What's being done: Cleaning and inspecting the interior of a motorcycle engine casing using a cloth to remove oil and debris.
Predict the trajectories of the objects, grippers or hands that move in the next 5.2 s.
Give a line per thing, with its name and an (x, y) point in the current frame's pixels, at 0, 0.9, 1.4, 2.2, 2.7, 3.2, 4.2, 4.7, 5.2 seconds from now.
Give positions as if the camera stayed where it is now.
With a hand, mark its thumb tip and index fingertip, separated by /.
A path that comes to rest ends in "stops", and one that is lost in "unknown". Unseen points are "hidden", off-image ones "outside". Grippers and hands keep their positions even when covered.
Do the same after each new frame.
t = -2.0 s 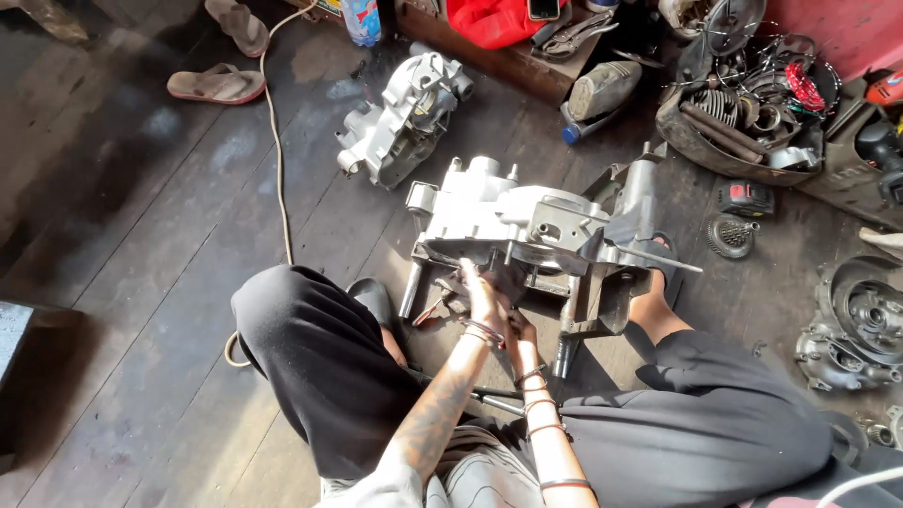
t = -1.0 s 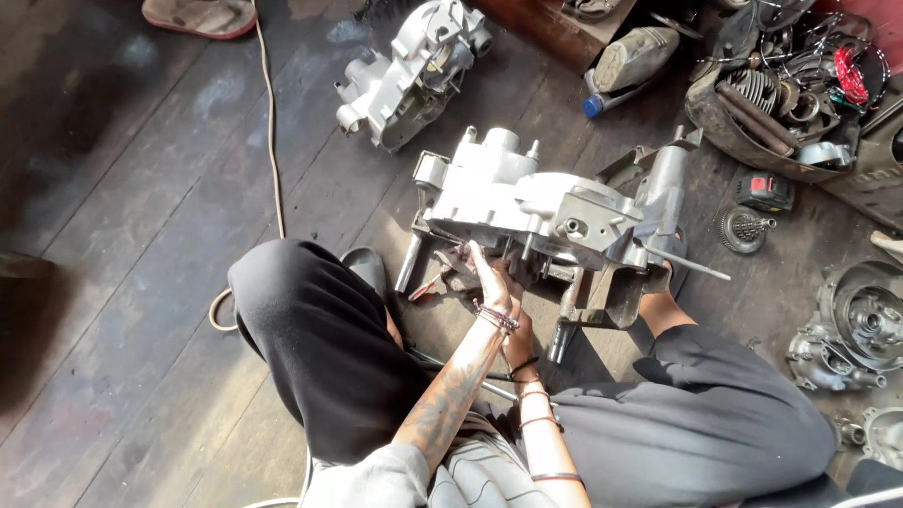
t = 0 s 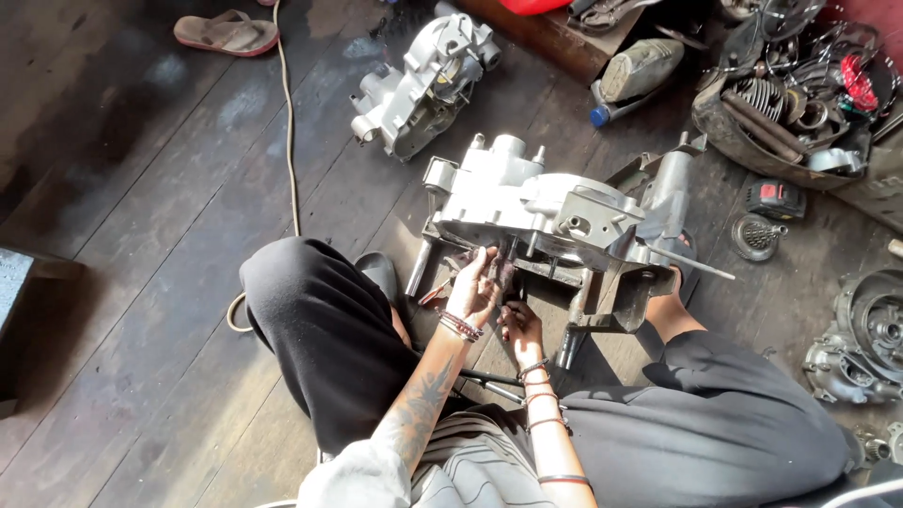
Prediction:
dirty dark rag: (494, 271) (497, 252) (486, 256) (489, 254) (507, 236) (523, 235) (533, 235) (482, 271) (475, 272)
long dark metal tool: (504, 294) (517, 289) hidden hidden (514, 290) (511, 298) (515, 302) (521, 318) (516, 305)
left hand: (485, 253)/(495, 254) (533, 238)/(524, 227) (551, 222)/(539, 221) (546, 213)/(539, 212) (511, 218)/(513, 208) (530, 219)/(524, 210) (540, 222)/(533, 212) (540, 217)/(540, 228) (537, 220)/(529, 226)
right hand: (505, 306)/(503, 305) (511, 308)/(504, 306) (509, 314)/(498, 302) (524, 295)/(517, 286) (515, 300)/(514, 298) (509, 305)/(509, 305) (509, 309)/(508, 308) (518, 312)/(515, 311) (510, 313)/(509, 314)

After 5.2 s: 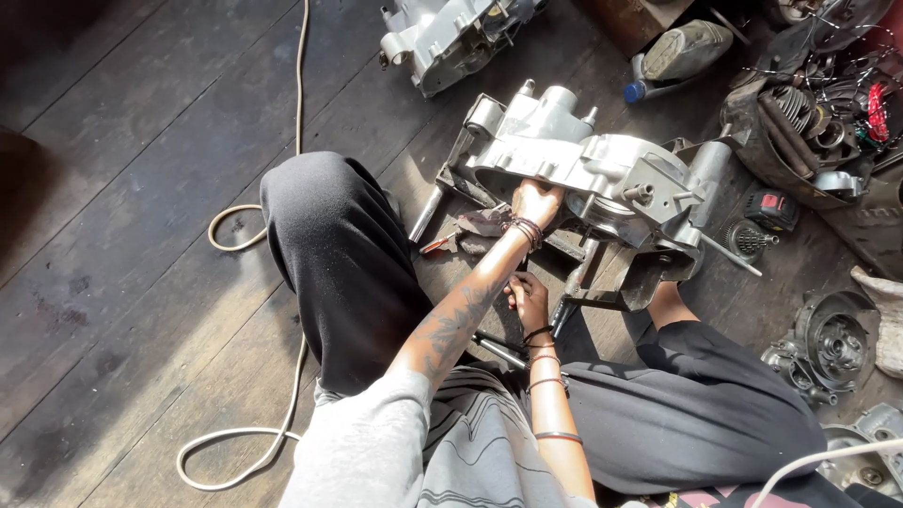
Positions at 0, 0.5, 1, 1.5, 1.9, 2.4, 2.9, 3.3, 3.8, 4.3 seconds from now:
dirty dark rag: (488, 227) (507, 228) (545, 219) (548, 220) (538, 218) (520, 232) (521, 235) (514, 238) (487, 247) (482, 266)
long dark metal tool: (519, 268) (524, 268) (525, 272) (523, 272) (535, 282) (547, 243) (537, 234) (537, 234) (539, 235) (544, 256)
left hand: (566, 183)/(553, 189) (505, 247)/(489, 238) (534, 238)/(543, 204) (547, 237)/(562, 209) (532, 233)/(539, 208) (529, 218)/(536, 200) (525, 216)/(534, 199) (518, 221)/(524, 205) (534, 246)/(531, 235) (546, 219)/(544, 229)
right hand: (513, 276)/(509, 276) (521, 277)/(519, 277) (525, 279)/(521, 277) (519, 280)/(516, 277) (549, 262)/(543, 257) (562, 232)/(553, 236) (558, 230)/(550, 238) (554, 233)/(547, 233) (540, 248)/(542, 242) (556, 265)/(556, 255)

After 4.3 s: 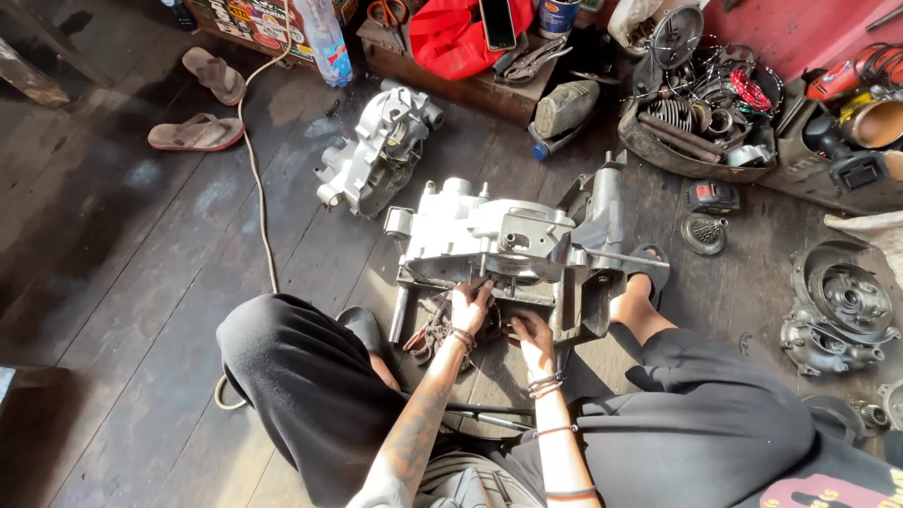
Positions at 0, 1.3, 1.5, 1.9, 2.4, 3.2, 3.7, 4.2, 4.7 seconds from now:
long dark metal tool: (501, 310) (481, 313) (479, 307) (476, 308) (472, 304) (476, 307) (485, 311) (486, 311) (502, 323)
left hand: (489, 278)/(493, 287) (481, 277)/(482, 287) (483, 264)/(470, 264) (480, 261)/(479, 271) (473, 268)/(477, 279) (475, 276)/(475, 280) (481, 276)/(476, 285) (489, 282)/(489, 282) (500, 280)/(497, 276)
right hand: (513, 314)/(511, 305) (489, 317)/(485, 316) (481, 318)/(478, 315) (478, 321)/(475, 318) (472, 319)/(467, 319) (474, 327)/(469, 322) (475, 328)/(474, 323) (478, 328)/(476, 323) (500, 321)/(490, 323)

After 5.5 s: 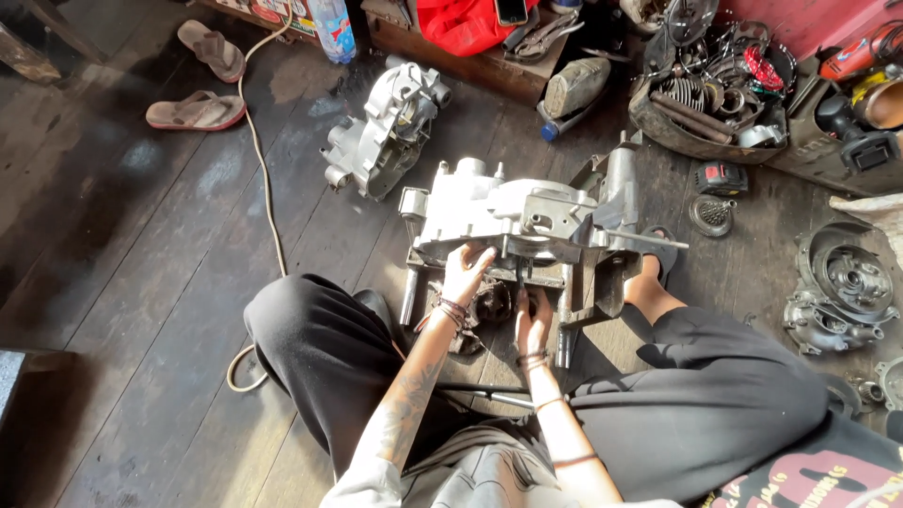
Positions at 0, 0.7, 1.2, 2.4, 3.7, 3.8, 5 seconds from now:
long dark metal tool: (522, 286) (510, 275) (496, 282) (511, 295) (494, 270) (493, 268) (484, 284)
left hand: (490, 251)/(483, 241) (490, 253)/(476, 242) (492, 251)/(481, 240) (470, 242)/(470, 234) (489, 246)/(481, 242) (489, 246)/(479, 240) (489, 229)/(488, 239)
right hand: (528, 288)/(523, 291) (517, 277)/(514, 283) (502, 292)/(492, 300) (509, 316)/(497, 320) (493, 283)/(494, 292) (493, 282)/(497, 296) (483, 303)/(478, 298)

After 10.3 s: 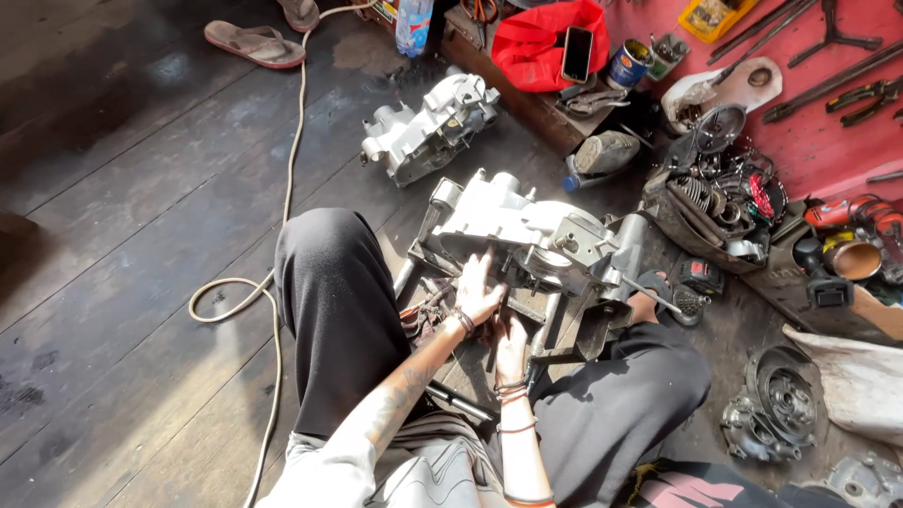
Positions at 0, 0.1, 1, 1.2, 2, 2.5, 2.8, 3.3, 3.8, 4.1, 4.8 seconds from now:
long dark metal tool: (499, 316) (506, 325) (499, 303) (517, 283) (519, 299) (511, 299) (506, 307) (505, 315) (492, 337) stops
left hand: (504, 285)/(488, 252) (502, 288)/(503, 251) (497, 260)/(498, 262) (507, 265)/(506, 263) (517, 289)/(513, 266) (516, 281)/(505, 255) (519, 286)/(515, 262) (512, 275)/(514, 260) (500, 242)/(524, 258) (499, 248)/(525, 260) (496, 253)/(526, 265)
right hand: (501, 312)/(494, 311) (508, 320)/(502, 312) (495, 325)/(493, 318) (520, 306)/(517, 300) (515, 296)/(510, 292) (514, 286)/(513, 280) (523, 286)/(519, 283) (510, 313)/(504, 309) (498, 313)/(496, 311) stops

